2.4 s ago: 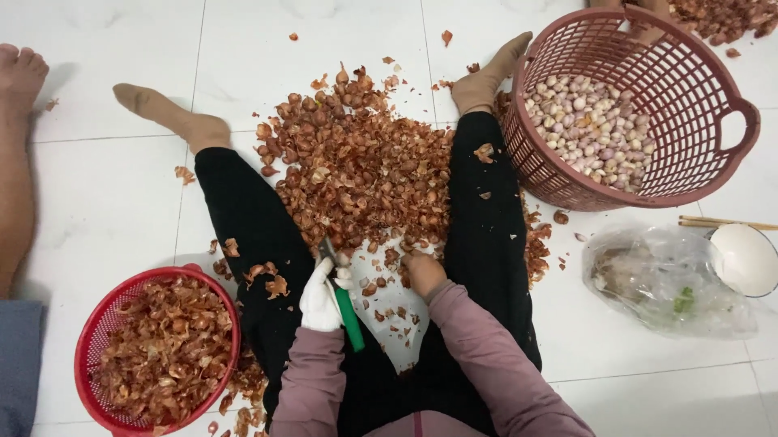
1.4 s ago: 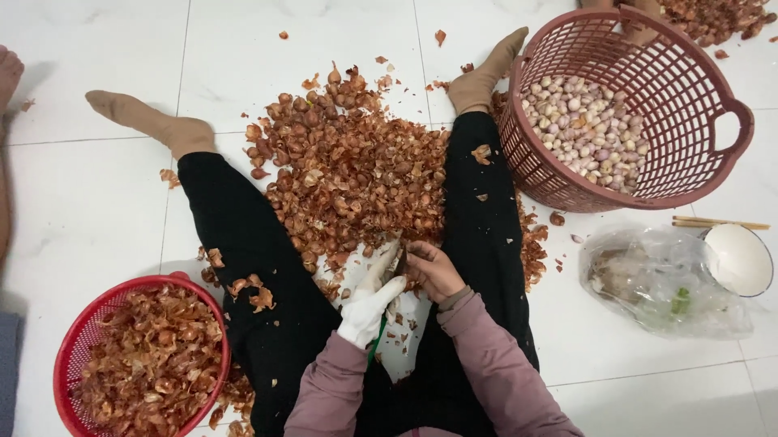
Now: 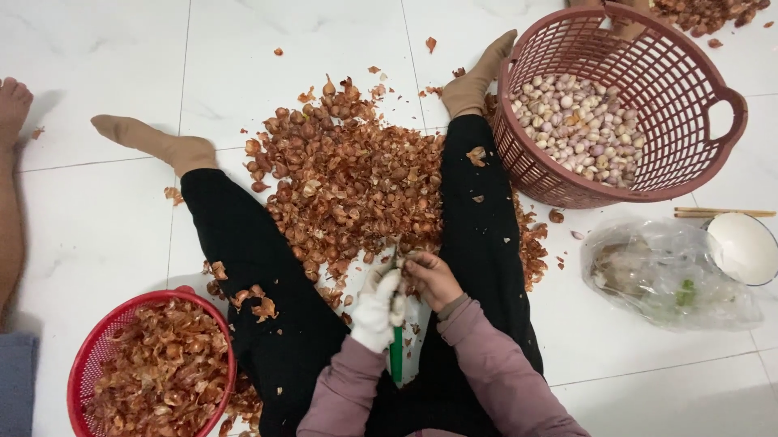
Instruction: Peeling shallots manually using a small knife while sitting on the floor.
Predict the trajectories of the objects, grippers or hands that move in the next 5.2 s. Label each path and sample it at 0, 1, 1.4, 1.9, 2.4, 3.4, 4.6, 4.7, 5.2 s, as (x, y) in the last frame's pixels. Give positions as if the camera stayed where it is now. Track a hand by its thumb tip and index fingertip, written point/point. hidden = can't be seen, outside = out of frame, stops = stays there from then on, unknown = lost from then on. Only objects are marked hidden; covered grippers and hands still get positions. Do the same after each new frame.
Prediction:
small green-handled knife: (396, 316) (389, 316) (391, 315) (389, 316) (382, 313) (375, 318) (387, 313) stops
left hand: (395, 271)/(391, 266) (392, 276)/(391, 264) (405, 285)/(391, 252) (393, 277)/(387, 253) (380, 272)/(370, 250) (379, 277)/(360, 253) (394, 273)/(390, 259) (389, 271)/(379, 246) (399, 278)/(392, 261)

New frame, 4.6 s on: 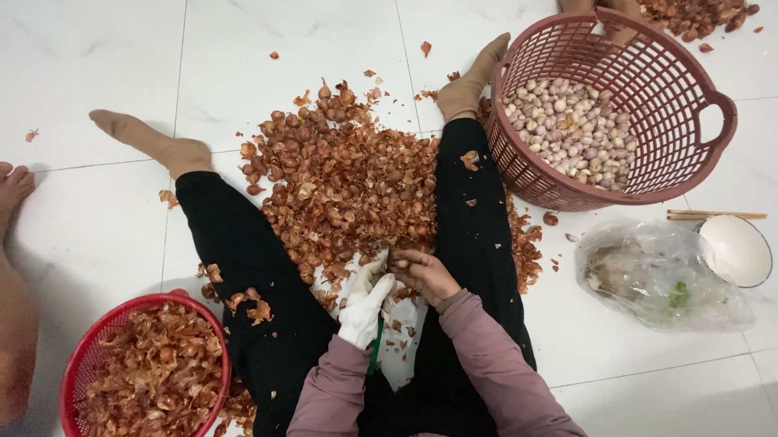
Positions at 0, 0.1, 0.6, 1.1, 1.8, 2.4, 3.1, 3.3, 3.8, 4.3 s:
small green-handled knife: (382, 314) (381, 314) (385, 315) (387, 317) (394, 301) (395, 300) (387, 327) (392, 306) (388, 324) (389, 323)
left hand: (389, 275)/(384, 261) (383, 273)/(374, 248) (393, 279)/(387, 263) (400, 283)/(389, 255) (403, 288)/(399, 262) (403, 281)/(397, 262) (390, 285)/(389, 259) (401, 286)/(398, 263) (397, 288)/(391, 259) (400, 287)/(392, 257)
right hand: (406, 272)/(393, 252) (401, 262)/(394, 251) (396, 271)/(397, 261) (399, 261)/(400, 253) (401, 265)/(406, 262) (406, 265)/(407, 258) stops

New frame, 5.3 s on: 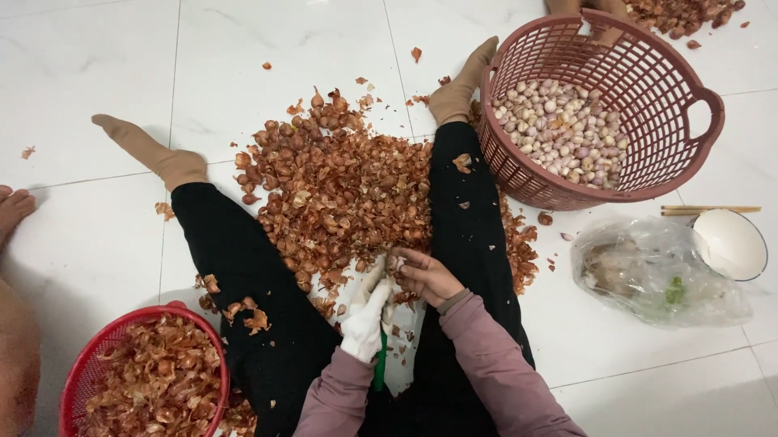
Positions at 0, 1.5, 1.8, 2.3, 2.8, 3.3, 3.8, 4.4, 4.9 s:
small green-handled knife: (384, 324) (360, 326) (340, 316) (331, 315) (328, 310) (334, 308) (367, 323) (382, 322) (381, 321)
small shallot: hidden hidden hidden hidden hidden hidden (384, 259) (393, 276) (389, 265)
left hand: (387, 283)/(379, 261) (360, 283)/(350, 257) (325, 275)/(320, 256) (316, 273)/(313, 257) (302, 271)/(302, 256) (320, 271)/(306, 255) (380, 291)/(363, 255) (374, 270)/(374, 276) (372, 266)/(381, 290)
right hand: (399, 268)/(392, 250) (386, 279)/(384, 278) (378, 256)/(368, 234) (396, 276)/(393, 252) (364, 285)/(351, 273) (352, 302)/(338, 286) (390, 262)/(384, 253) (387, 284)/(389, 276) (391, 273)/(387, 274)

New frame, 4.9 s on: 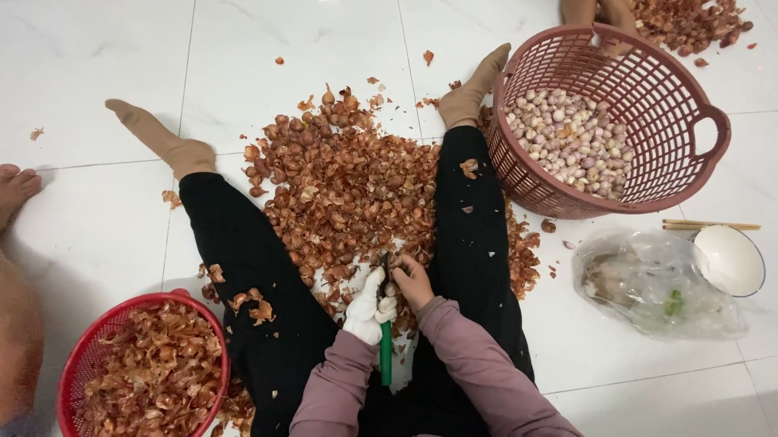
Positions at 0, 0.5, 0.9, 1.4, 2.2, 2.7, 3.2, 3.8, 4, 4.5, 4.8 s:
small green-handled knife: (385, 318) (385, 320) (385, 317) (394, 314) (391, 313) (388, 322) (386, 323) (375, 319) (383, 321) (369, 314) (385, 327)
left hand: (378, 263)/(386, 287) (378, 264)/(386, 290) (394, 277)/(379, 257) (376, 267)/(383, 275) (403, 287)/(396, 256) (398, 279)/(393, 266) (387, 273)/(393, 287) (373, 270)/(384, 272) (383, 271)/(391, 286) (361, 262)/(369, 278) (399, 290)/(387, 256)
right hand: (395, 271)/(391, 271) (396, 269)/(393, 270) (395, 263)/(395, 259) (392, 278)/(399, 278) (404, 259)/(410, 254) (403, 262)/(405, 254) stops

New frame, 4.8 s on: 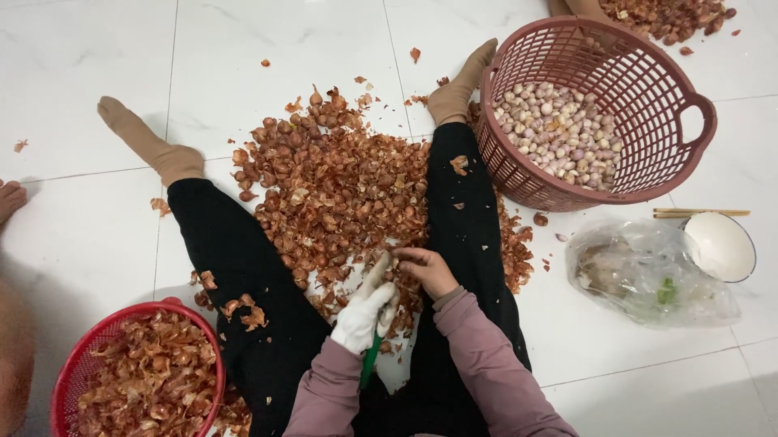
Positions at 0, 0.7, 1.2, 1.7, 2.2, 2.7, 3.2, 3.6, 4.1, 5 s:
small green-handled knife: (378, 325) (383, 322) (385, 322) (374, 318) (357, 309) (363, 321) (380, 309) (368, 314) (372, 321) (379, 317)
left hand: (391, 288)/(379, 255) (397, 286)/(386, 260) (386, 273)/(385, 268) (365, 263)/(367, 271) (343, 266)/(340, 255) (370, 277)/(356, 256) (389, 275)/(376, 257) (358, 268)/(359, 260) (375, 276)/(375, 257) (378, 270)/(375, 263)
right hand: (397, 265)/(395, 250) (398, 267)/(400, 255) (391, 274)/(395, 264) (393, 263)/(388, 250) (414, 216)/(413, 194) (380, 259)/(379, 251) (389, 260)/(388, 257) (386, 262)/(381, 250) (393, 257)/(392, 247) (380, 273)/(383, 257)

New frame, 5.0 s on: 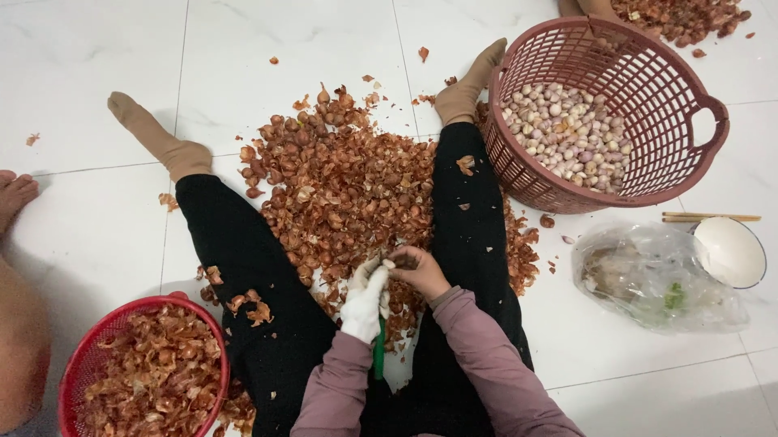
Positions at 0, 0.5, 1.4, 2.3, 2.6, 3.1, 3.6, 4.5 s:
small shallot: (389, 263) (504, 165) hidden hidden hidden hidden hidden hidden
small shallot: hidden hidden (400, 240) (396, 259) (389, 262) (391, 257) stops
left hand: (382, 269)/(378, 262) (383, 279)/(378, 265) (379, 274)/(370, 250) (390, 270)/(386, 264) (376, 263)/(374, 269) (380, 268)/(377, 270) (395, 279)/(379, 248) (380, 271)/(363, 252)
right hand: (384, 271)/(387, 256) (490, 193)/(495, 171) (404, 243)/(403, 229) (393, 263)/(396, 260) (381, 265)/(388, 262) (390, 262)/(389, 248) (405, 256)/(400, 247) (396, 260)/(395, 247)

